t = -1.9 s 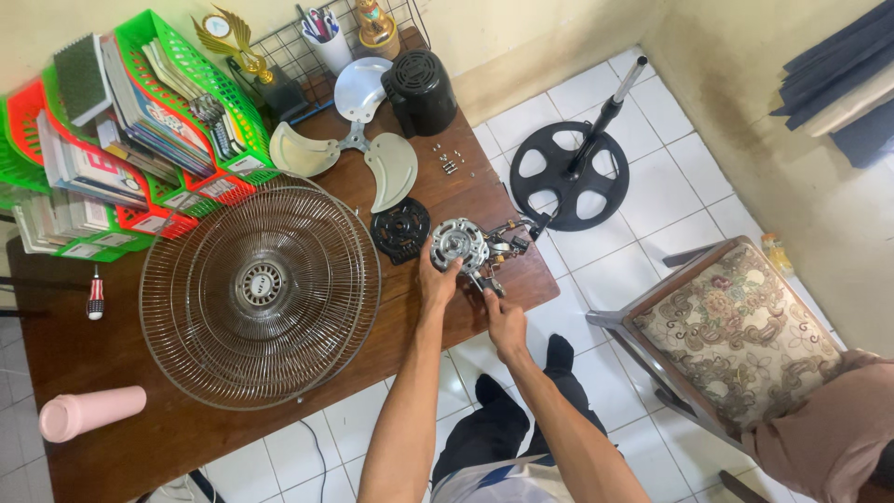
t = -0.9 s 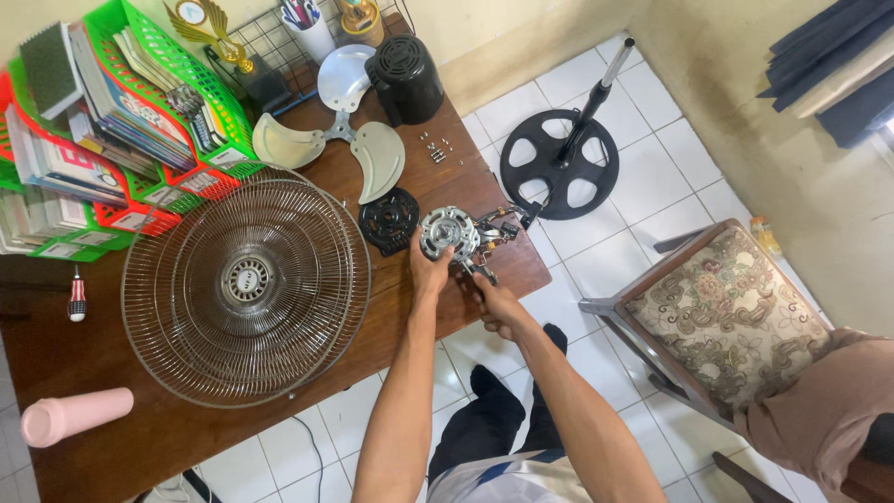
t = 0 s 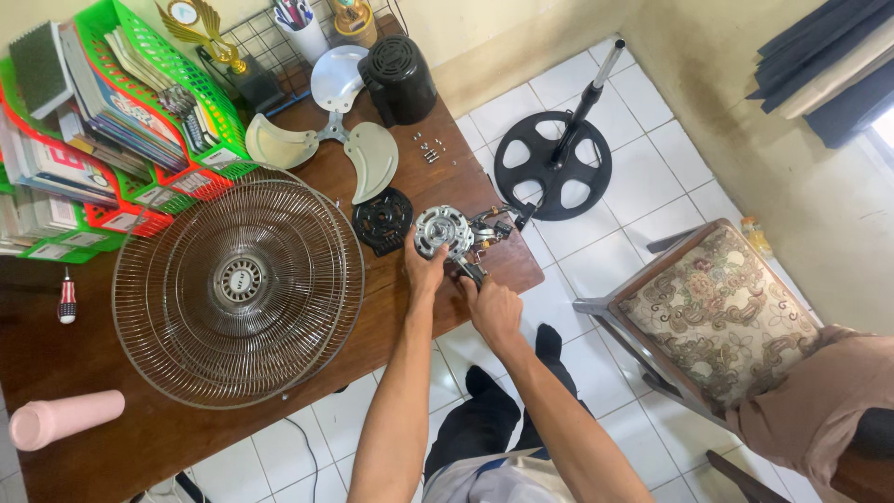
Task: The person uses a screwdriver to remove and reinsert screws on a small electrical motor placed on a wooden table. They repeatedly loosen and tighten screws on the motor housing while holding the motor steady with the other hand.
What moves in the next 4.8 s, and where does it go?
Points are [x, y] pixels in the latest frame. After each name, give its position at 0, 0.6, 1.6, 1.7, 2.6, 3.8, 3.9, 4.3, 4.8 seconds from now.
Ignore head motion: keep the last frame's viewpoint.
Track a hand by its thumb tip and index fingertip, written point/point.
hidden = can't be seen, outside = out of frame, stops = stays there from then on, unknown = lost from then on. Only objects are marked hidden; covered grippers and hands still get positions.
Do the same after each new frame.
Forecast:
left hand: [447, 247]/[412, 227] [445, 254]/[419, 228] [447, 271]/[442, 240] [447, 270]/[444, 242] [445, 278]/[446, 241] stops
right hand: [465, 280]/[484, 294] [470, 283]/[480, 288] [485, 274]/[477, 291] [484, 275]/[480, 290] [482, 278]/[482, 290] [478, 279]/[484, 292] [490, 273]/[479, 296] [482, 280]/[484, 290] [492, 268]/[478, 291]

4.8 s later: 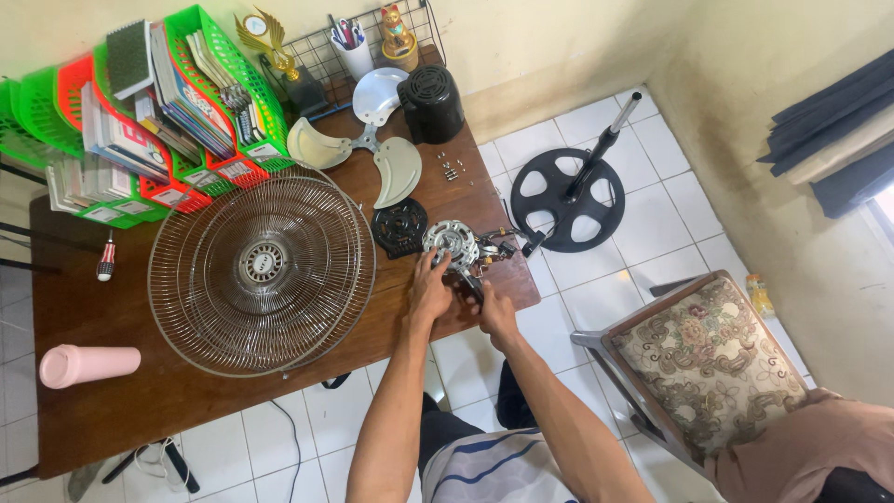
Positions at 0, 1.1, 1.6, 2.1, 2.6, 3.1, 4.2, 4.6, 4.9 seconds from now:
left hand: [443, 289]/[449, 253] [447, 267]/[445, 254] [450, 268]/[443, 254] [451, 268]/[444, 255] [452, 268]/[444, 254] [452, 269]/[444, 256] [449, 280]/[443, 251] stops
right hand: [487, 282]/[472, 303] [476, 294]/[478, 297] [484, 286]/[468, 307] [469, 293]/[477, 296] [476, 294]/[473, 306] stops

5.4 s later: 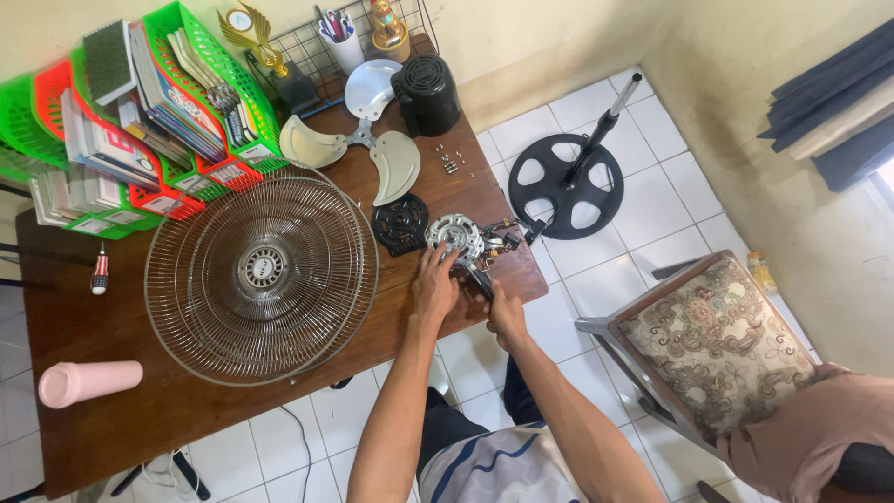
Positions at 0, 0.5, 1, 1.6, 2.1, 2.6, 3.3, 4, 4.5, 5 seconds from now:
right hand: [496, 283]/[480, 301] [481, 294]/[488, 294] [492, 282]/[491, 297] [486, 283]/[490, 297] [482, 291]/[491, 294] [493, 281]/[489, 299] [495, 278]/[483, 301] [488, 282]/[484, 301] [480, 285]/[488, 288] [488, 277]/[482, 293]

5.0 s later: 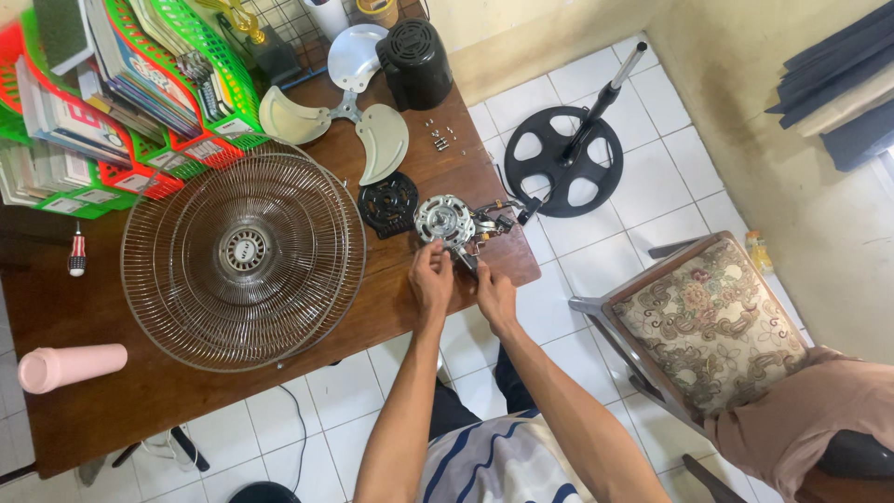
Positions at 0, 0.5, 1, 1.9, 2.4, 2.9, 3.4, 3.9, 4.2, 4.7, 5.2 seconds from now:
black-handled screwdriver: [471, 263] [475, 266] [468, 260] [472, 259] [477, 266] [474, 263] [471, 261] [479, 265] [481, 266] [484, 272] [500, 284]
left hand: [446, 253]/[442, 241] [439, 257]/[445, 236] [434, 263]/[444, 235] [434, 266]/[444, 233] [434, 265]/[445, 234] [434, 267]/[446, 235] [438, 263]/[446, 235] [456, 253]/[456, 254] stops
right hand: [482, 264]/[475, 280] [473, 274]/[479, 272] [476, 265]/[477, 285] [476, 266]/[480, 273] [472, 273]/[483, 265] [473, 267]/[483, 268] [480, 263]/[478, 277] [475, 269]/[484, 264] [474, 270]/[484, 265] [476, 274]/[483, 269] [490, 285]/[490, 275]

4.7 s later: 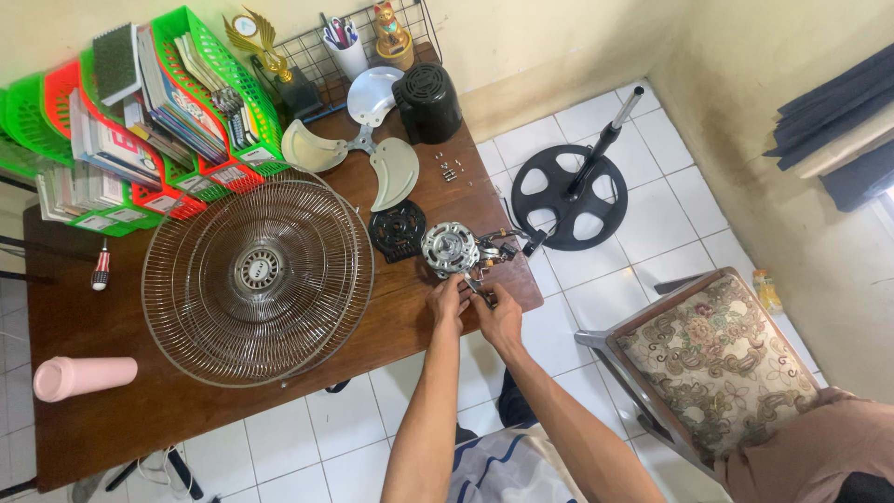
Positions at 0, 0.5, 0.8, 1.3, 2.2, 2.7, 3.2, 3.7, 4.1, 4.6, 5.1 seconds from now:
black-handled screwdriver: [483, 295] [496, 305] [510, 303] [537, 303] [518, 279] [499, 284] [500, 310] [471, 326] [438, 317] [421, 332] [420, 322]
small metal screw: hidden hidden hidden [493, 277] [479, 285] [473, 293] [458, 307] [426, 324] [394, 314] [366, 325] [366, 329]
left hand: [460, 275]/[463, 277] [463, 273]/[459, 274] [472, 264]/[462, 257] [488, 284]/[491, 272] [470, 297]/[472, 282] [474, 307]/[472, 291] [464, 317]/[456, 301] [429, 336]/[423, 319] [391, 324]/[388, 313] [363, 330]/[365, 319] [355, 347]/[348, 332]
right hand: [475, 296]/[482, 292] [487, 305]/[487, 296] [497, 305]/[493, 293] [518, 312]/[515, 293] [494, 287]/[486, 283] [483, 293]/[472, 296] [463, 314]/[462, 307] [434, 329]/[434, 327] [404, 320]/[403, 321] [381, 335]/[383, 319] [385, 330]/[382, 318]

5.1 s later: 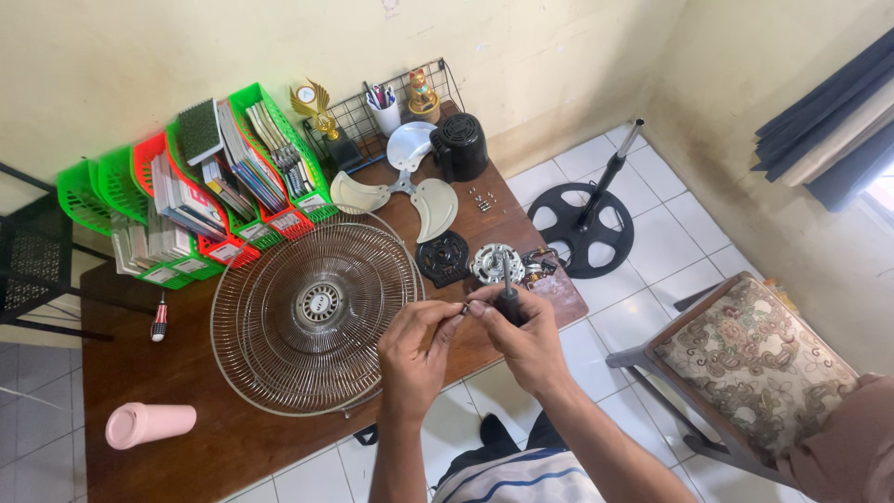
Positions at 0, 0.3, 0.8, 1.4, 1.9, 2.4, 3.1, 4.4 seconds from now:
black-handled screwdriver: [508, 300] [508, 300] [511, 294] [538, 254] [570, 243] [587, 234] [598, 216] [620, 194]
small metal screw: [465, 307] [468, 306] [468, 293] [503, 256] [529, 242] [546, 228] [544, 214] [583, 207]
left hand: [462, 320]/[455, 306] [468, 320]/[459, 305] [462, 291]/[470, 290] [500, 264]/[500, 254] [526, 246]/[526, 237] [539, 235]/[544, 225] [532, 224]/[538, 215] [585, 213]/[580, 208]
right hand: [479, 310]/[472, 303] [481, 306]/[475, 302] [478, 301]/[474, 289] [511, 257]/[506, 257] [539, 251]/[531, 249] [553, 236]/[552, 230] [564, 215]/[570, 205] [596, 207]/[589, 214]

